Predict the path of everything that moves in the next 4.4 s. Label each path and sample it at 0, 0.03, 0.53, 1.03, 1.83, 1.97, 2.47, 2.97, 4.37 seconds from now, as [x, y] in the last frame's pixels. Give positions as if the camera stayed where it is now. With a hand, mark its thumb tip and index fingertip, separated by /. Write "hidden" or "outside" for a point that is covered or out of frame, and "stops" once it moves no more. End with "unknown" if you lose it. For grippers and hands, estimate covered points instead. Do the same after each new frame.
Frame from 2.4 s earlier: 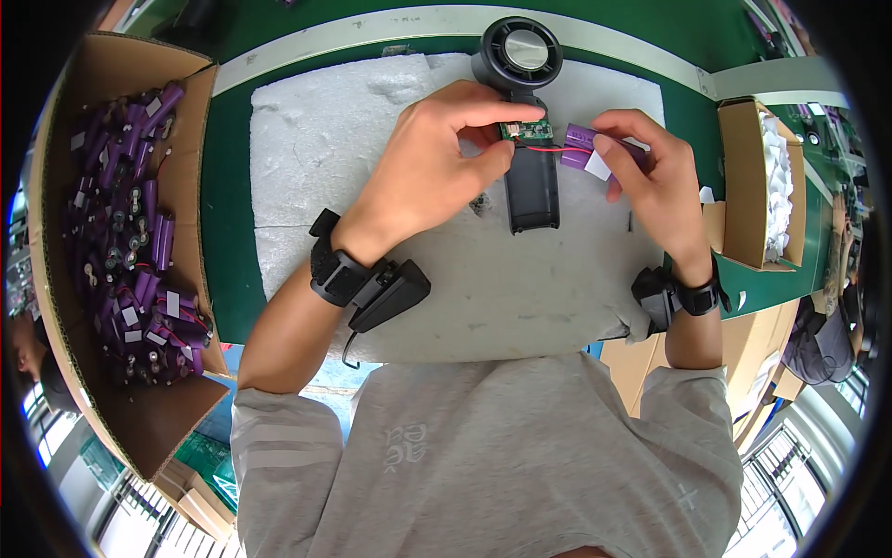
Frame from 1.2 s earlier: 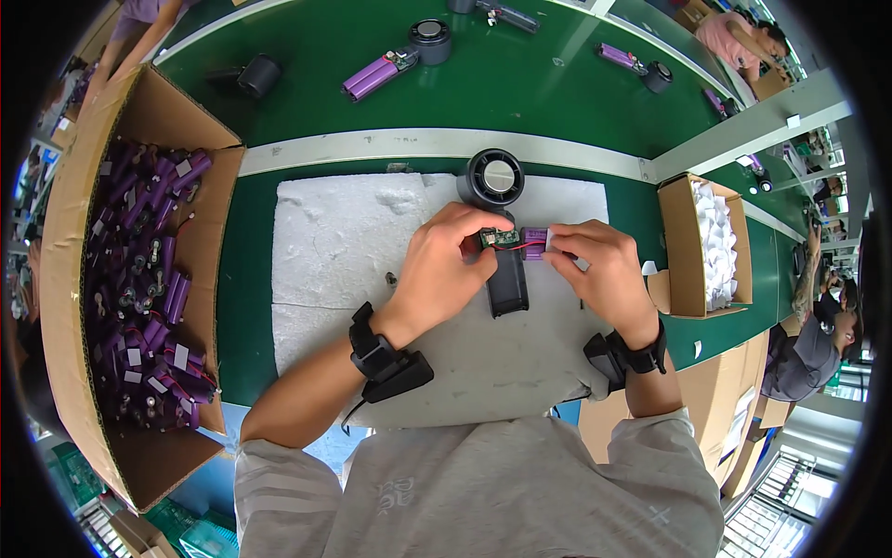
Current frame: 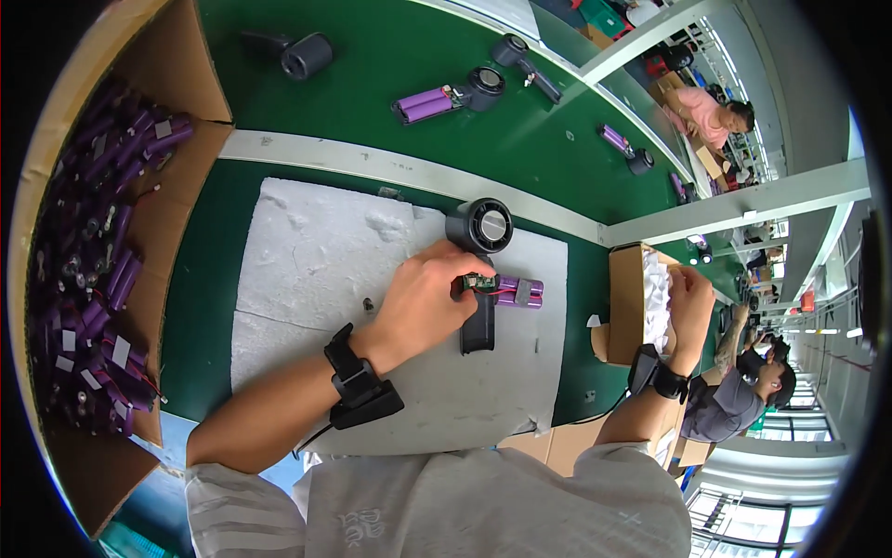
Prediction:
black handheld fan with open handle: [481, 273] [482, 271] [516, 261] [508, 259] [465, 263] [461, 265] [449, 269] [447, 270] [461, 275]
purple battery pack: [520, 292] [520, 292] [520, 292] [520, 292] [518, 331] [518, 337] [518, 328] [470, 332] [467, 329]
black handheld fan with open handle: [527, 67] [527, 67] [544, 77] [582, 218] [591, 312] stops
right hand: [674, 263]/[675, 261] [667, 255]/[669, 252] [553, 109]/[561, 84] [594, 252]/[594, 242] [520, 332]/[497, 279] [524, 341]/[495, 276] [531, 372]/[500, 276] [484, 366]/[480, 304] [480, 355]/[478, 316]

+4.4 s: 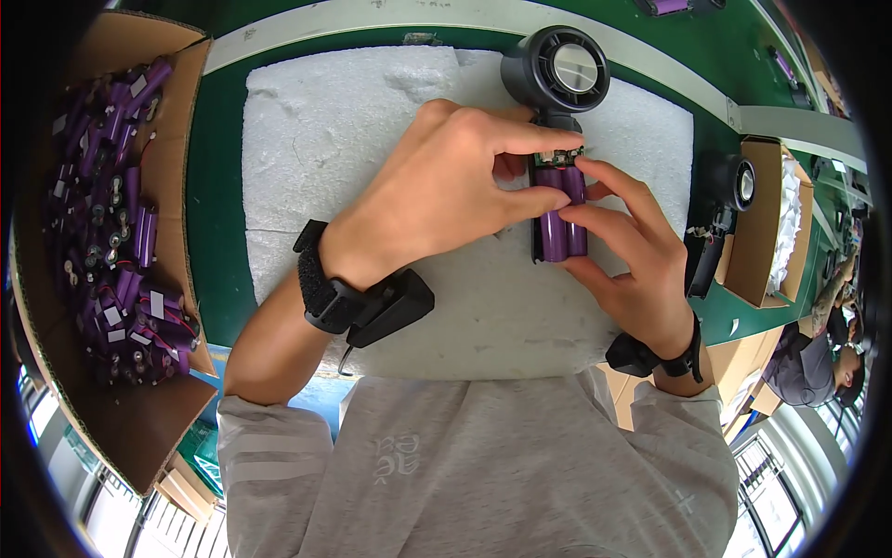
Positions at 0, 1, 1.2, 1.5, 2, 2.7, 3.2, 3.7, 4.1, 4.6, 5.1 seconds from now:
black handheld fan with open handle: [557, 142] [567, 127] [601, 82] outside stops
purple battery pack: [560, 213] [568, 193] [591, 132] [637, 77] [691, 13] stops
purple battery pack: hidden hidden hidden hidden hidden hidden [170, 73] [627, 229] [601, 221] [638, 202] [617, 198]
black handheld fan with open handle: hidden hidden hidden hidden hidden outside outside outside outside outside [557, 173]
left hand: [541, 187]/[572, 138] [548, 196]/[575, 132] [561, 165]/[578, 86] [561, 145]/[570, 93] [557, 136]/[568, 102] [169, 58]/[146, 39] [165, 87]/[162, 61] [544, 92]/outside outside outside [517, 216]/[538, 170]
right hand: [570, 258]/[568, 208] [566, 247]/[558, 175] [578, 186]/[595, 110] outside outside [699, 169]/[711, 121] [597, 213]/[594, 186] [620, 210]/[590, 136] [595, 204]/[577, 156] [639, 169]/[621, 174] [574, 199]/[602, 175]

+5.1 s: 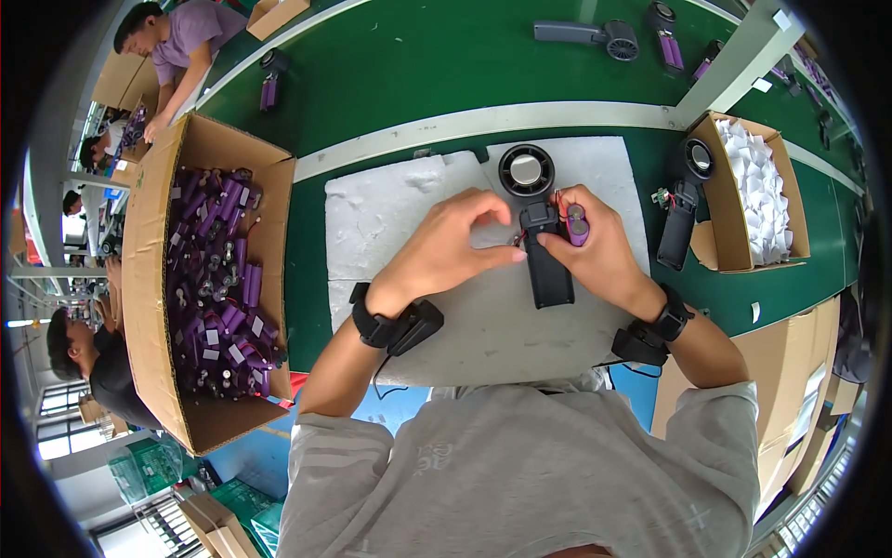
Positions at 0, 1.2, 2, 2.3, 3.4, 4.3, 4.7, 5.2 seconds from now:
purple battery pack: [577, 225] [574, 230] [570, 237] [566, 239] [577, 232] [571, 239] stops
left hand: [502, 255]/[508, 219] [518, 228]/[528, 199] [514, 239]/[527, 213] [509, 238]/[525, 222] [518, 237]/[521, 226] [523, 237]/[517, 227] [512, 240]/[524, 214] [510, 233]/[519, 199]
right hand: [546, 236]/[559, 210] [539, 226]/[549, 215] [539, 235]/[547, 222] [537, 234]/[542, 221] [536, 237]/[544, 219] [533, 229]/[535, 222] [538, 235]/[536, 228] [541, 238]/[544, 232]

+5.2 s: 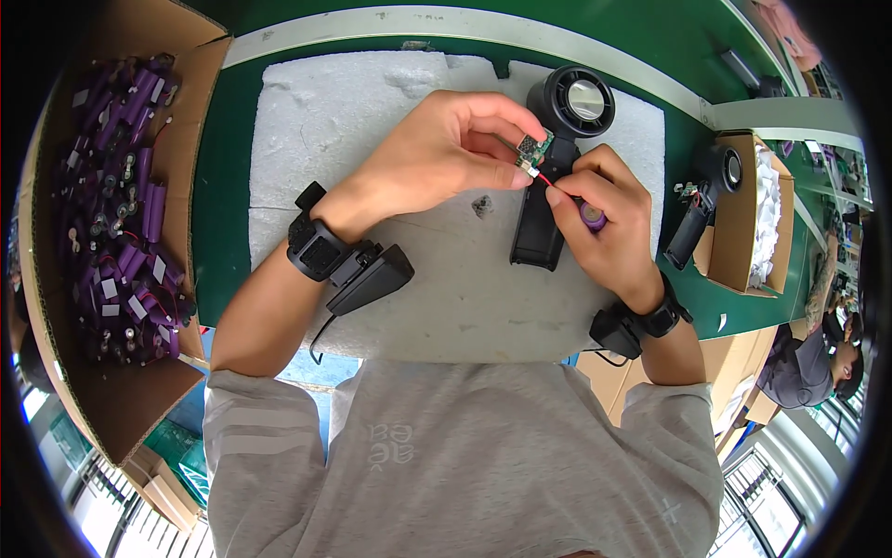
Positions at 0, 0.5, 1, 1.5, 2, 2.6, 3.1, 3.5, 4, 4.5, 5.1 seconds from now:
purple battery pack: [592, 213] [599, 211] [606, 209] [593, 197] stops
left hand: [521, 182]/[542, 143] [524, 186]/[546, 152] [519, 183]/[566, 150] [519, 177]/[554, 148] [529, 171]/[548, 152] [528, 178]/[546, 161] [531, 188]/[557, 154] [532, 196]/[561, 153] [540, 193]/[557, 158] [537, 190]/[554, 158] [535, 190]/[549, 155]
right hand: [552, 197]/[559, 191] [554, 198]/[560, 192] [557, 194]/[566, 182] [550, 179]/[573, 150] [550, 179]/[572, 151] [553, 182]/[569, 149] [558, 174]/[574, 153] [563, 173]/[576, 159] [561, 181]/[567, 165] [560, 174]/[573, 156] [563, 176]/[574, 161]

